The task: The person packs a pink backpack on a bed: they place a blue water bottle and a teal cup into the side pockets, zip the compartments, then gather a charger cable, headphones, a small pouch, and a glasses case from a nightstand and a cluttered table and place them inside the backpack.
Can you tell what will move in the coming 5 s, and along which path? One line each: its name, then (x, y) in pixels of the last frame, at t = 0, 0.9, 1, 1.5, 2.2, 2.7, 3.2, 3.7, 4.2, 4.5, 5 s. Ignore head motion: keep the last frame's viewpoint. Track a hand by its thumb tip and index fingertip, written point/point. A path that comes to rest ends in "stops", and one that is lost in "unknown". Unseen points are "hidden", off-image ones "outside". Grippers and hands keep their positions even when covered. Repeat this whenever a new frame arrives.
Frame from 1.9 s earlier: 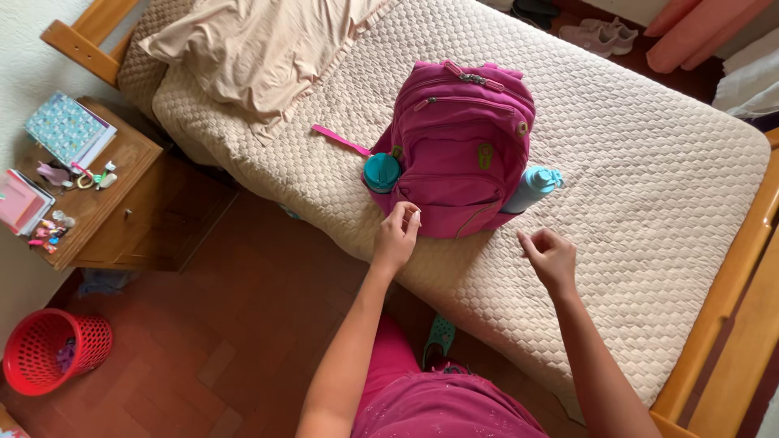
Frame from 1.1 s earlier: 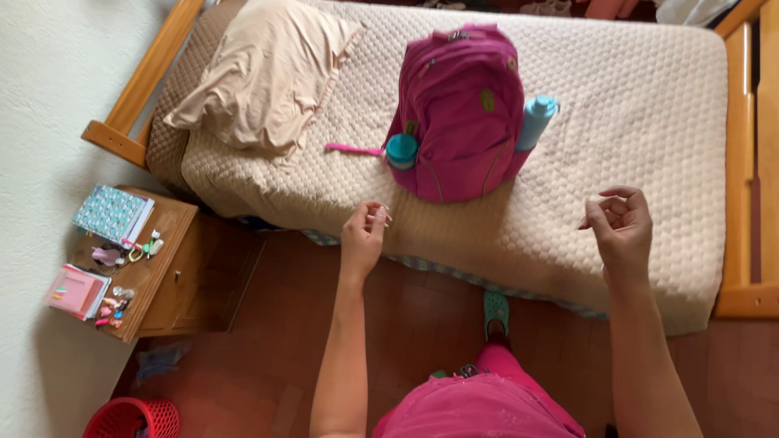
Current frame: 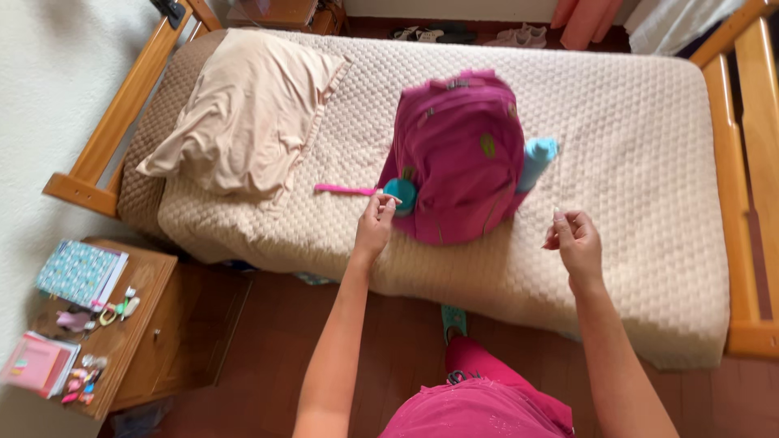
pink backpack: (456, 158) (460, 158) (460, 158) (441, 137) (496, 92) (641, 142) (643, 148) (643, 139) stops
left hand: (394, 198)/(397, 197) (437, 92)/(445, 107) (435, 89)/(442, 102) (409, 75)/(419, 81) (481, 11)/(489, 18) (623, 68)/(614, 74) (623, 70)/(615, 87) (523, 140)/(519, 140) (524, 207)/(523, 197) (546, 195)/(545, 186) (652, 208)/(655, 207)
right hand: (557, 213)/(555, 219) (486, 100)/(474, 138) (485, 96)/(477, 134) (478, 93)/(469, 116) (559, 61)/(547, 94) (684, 122)/(672, 150) (674, 124)/(657, 157) (757, 210)/(713, 189) (693, 269)/(646, 247) (697, 243)/(661, 225) (719, 207)/(732, 210)

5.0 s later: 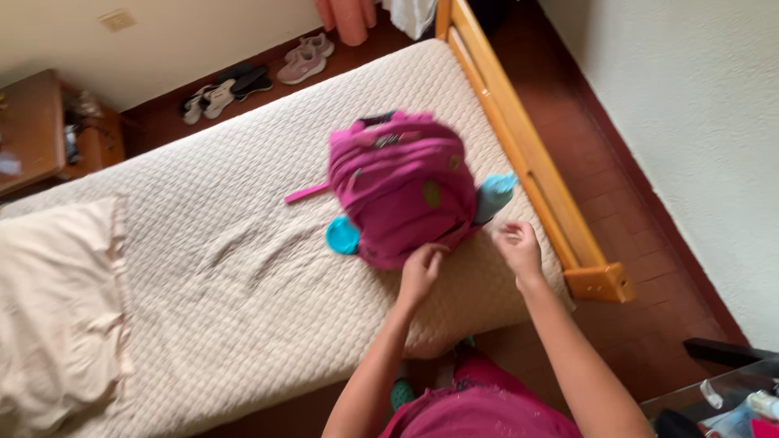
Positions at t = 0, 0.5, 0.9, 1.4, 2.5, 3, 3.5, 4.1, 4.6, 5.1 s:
light blue water bottle: (493, 197) (495, 196) (504, 191) (510, 166) outside outside outside outside outside outside
left hand: (442, 252)/(446, 246) (476, 230)/(477, 215) (465, 226)/(463, 201) (507, 255)/(473, 197) outside outside outside outside outside outside
right hand: (489, 226)/(504, 216) (466, 209)/(470, 182) (488, 211)/(491, 180) (543, 146)/(487, 120) outside outside outside outside outside outside

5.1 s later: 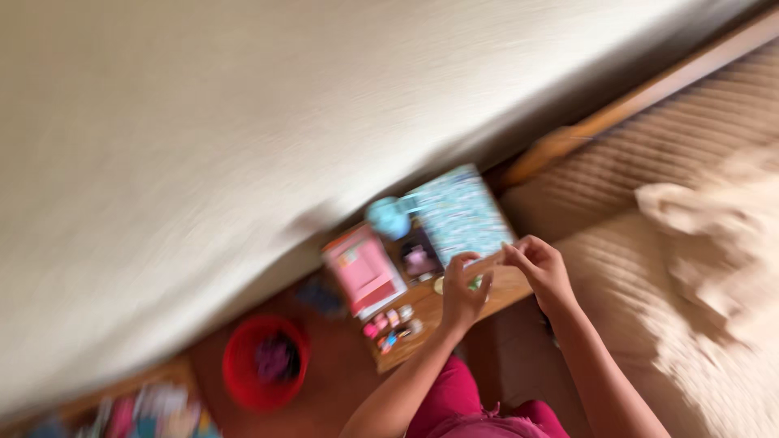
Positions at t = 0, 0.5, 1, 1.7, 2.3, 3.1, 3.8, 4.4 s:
left hand: (487, 274)/(473, 259) outside outside outside outside outside outside outside
right hand: (509, 248)/(516, 258) outside outside outside outside outside outside outside

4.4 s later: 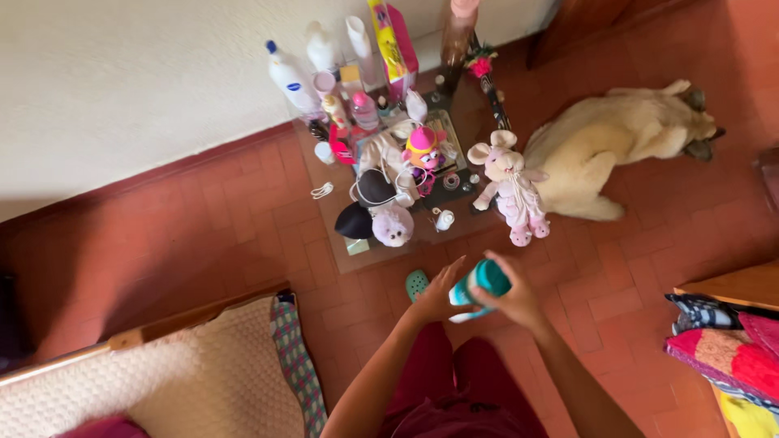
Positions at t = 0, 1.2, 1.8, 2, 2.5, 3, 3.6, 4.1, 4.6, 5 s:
teal lidded cup: (480, 287) (463, 184) hidden hidden hidden hidden hidden hidden hidden hidden
left hand: (478, 310)/(467, 254) (437, 202)/(424, 187) outside/(267, 435) outside outside outside outside outside outside outside
right hand: (471, 288)/(485, 248) (448, 191)/(446, 172) (319, 399)/(280, 419) outside outside outside outside outside outside outside

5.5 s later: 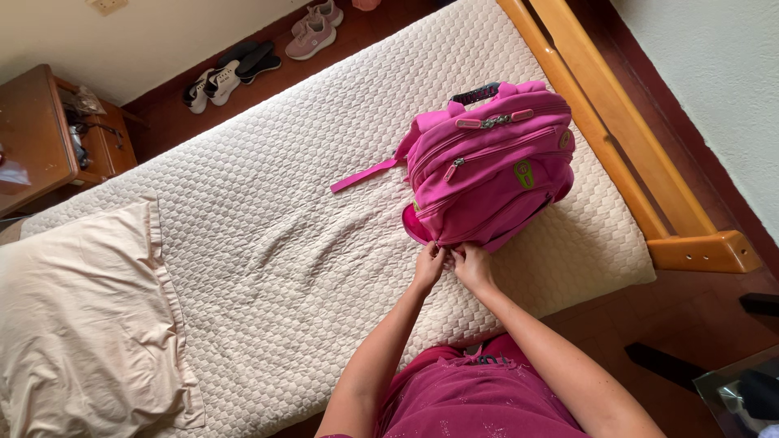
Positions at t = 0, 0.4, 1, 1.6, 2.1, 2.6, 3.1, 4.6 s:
left hand: (453, 231)/(457, 237) (451, 243)/(443, 250) (475, 252)/(464, 242) (503, 252)/(501, 239) (512, 240)/(512, 234) (504, 249)/(504, 245) (519, 285)/(503, 257) (626, 330)/(644, 311)
right hand: (446, 242)/(449, 240) (469, 237)/(478, 236) (499, 230)/(503, 229) (514, 234)/(507, 231) (534, 209)/(536, 211) (533, 216)/(542, 215) (497, 215)/(467, 203) (723, 140)/(701, 148)

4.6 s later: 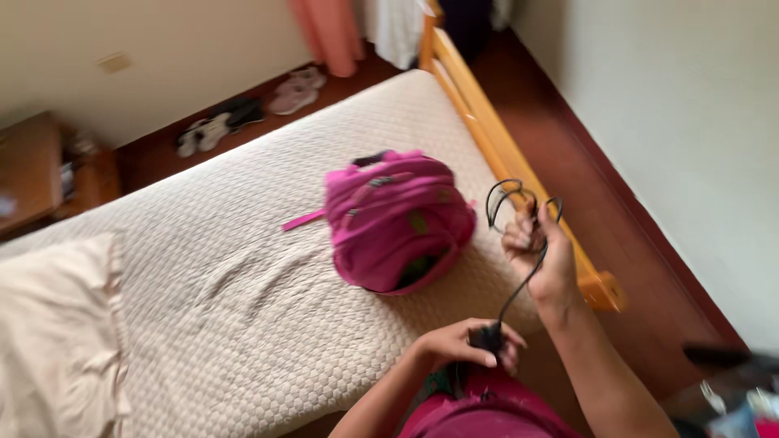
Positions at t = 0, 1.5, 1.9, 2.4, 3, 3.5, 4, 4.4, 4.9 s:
black charger with cable: (509, 286) (621, 80) outside outside outside outside (132, 31) (24, 71) outside
left hand: (489, 363)/(512, 347) (572, 80)/(567, 89) outside outside outside outside (106, 30)/(105, 39) (34, 79)/(30, 102) outside
right hand: (549, 202)/(535, 208) (672, 44)/(668, 50) outside outside outside outside (127, 39)/(121, 50) (18, 72)/(9, 80) outside

